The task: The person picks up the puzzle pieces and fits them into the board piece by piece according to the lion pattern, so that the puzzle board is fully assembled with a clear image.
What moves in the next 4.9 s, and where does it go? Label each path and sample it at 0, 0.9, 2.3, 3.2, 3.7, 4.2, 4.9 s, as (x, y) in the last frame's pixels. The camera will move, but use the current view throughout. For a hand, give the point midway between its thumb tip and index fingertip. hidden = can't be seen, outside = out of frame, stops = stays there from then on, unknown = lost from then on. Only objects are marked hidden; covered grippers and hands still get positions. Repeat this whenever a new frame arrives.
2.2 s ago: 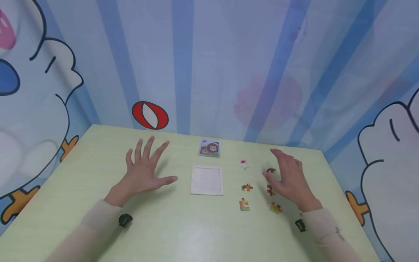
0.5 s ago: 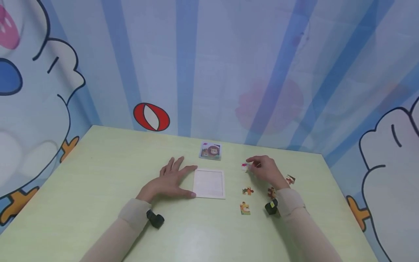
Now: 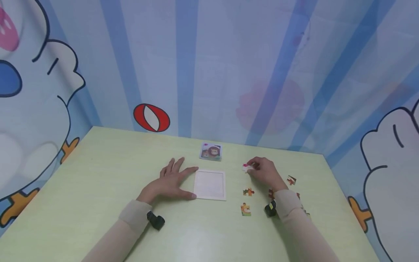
white puzzle piece with pink spot: (247, 167) (241, 163) (209, 174) (204, 175) stops
right hand: (244, 164) (241, 161) (211, 167) (205, 169) (204, 169) (204, 169) (211, 165)

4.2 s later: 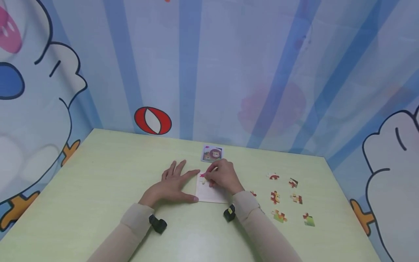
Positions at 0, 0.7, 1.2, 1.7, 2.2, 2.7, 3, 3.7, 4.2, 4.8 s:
white puzzle piece with brown mane arc: (274, 176) (274, 176) (274, 176) (274, 176) (274, 176) (273, 176) (273, 176) (272, 175) (267, 174) (253, 172)
right hand: (205, 172) (213, 168) (233, 164) (255, 165) (268, 169) (269, 173) (269, 172) (269, 172) (265, 166) (253, 167)

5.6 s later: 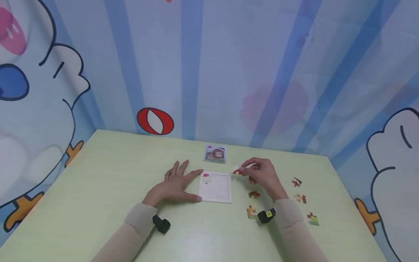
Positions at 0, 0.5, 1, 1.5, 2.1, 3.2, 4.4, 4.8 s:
white puzzle piece with brown mane arc: (237, 171) (228, 171) (222, 173) (217, 176) stops
right hand: (238, 165) (229, 166) (224, 168) (218, 170) (216, 172) (215, 174) (220, 167) (234, 164)

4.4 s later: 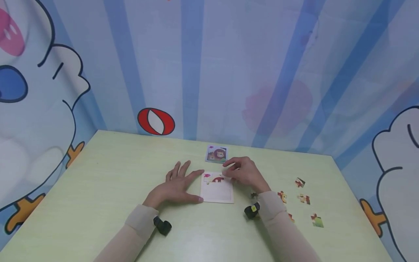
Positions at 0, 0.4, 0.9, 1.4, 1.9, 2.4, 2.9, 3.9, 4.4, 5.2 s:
brown puzzle piece with dark green corner: (300, 182) (300, 182) (300, 182) (300, 182) (300, 182) (300, 182) (299, 180) (279, 174) (269, 175) (248, 173)
right hand: (222, 167) (236, 165) (252, 165) (272, 168) (286, 172) (292, 176) (290, 176) (271, 168) (263, 168) (245, 168)

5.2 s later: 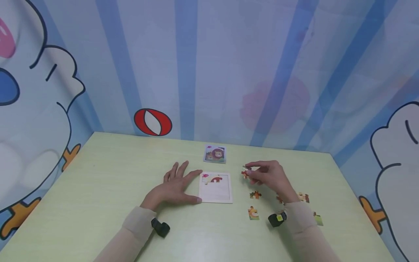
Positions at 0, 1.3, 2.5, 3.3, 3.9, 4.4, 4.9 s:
brown puzzle piece with dark green corner: (246, 172) (228, 179) (223, 179) stops
right hand: (243, 167) (226, 172) (222, 173) (225, 170) (240, 170) (250, 175) (255, 185)

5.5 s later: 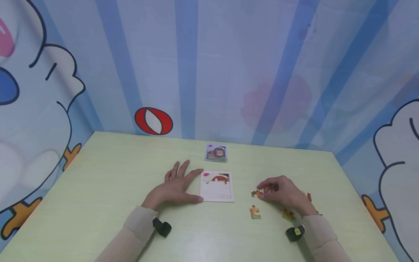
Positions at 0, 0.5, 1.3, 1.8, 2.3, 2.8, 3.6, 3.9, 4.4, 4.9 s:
green and orange puzzle piece: (257, 193) (258, 195) (240, 184) (223, 181) (216, 181) (214, 182) (208, 185) stops
right hand: (254, 187) (256, 188) (240, 178) (224, 173) (217, 173) (216, 175) (212, 178) (211, 179) (209, 180) (212, 179)

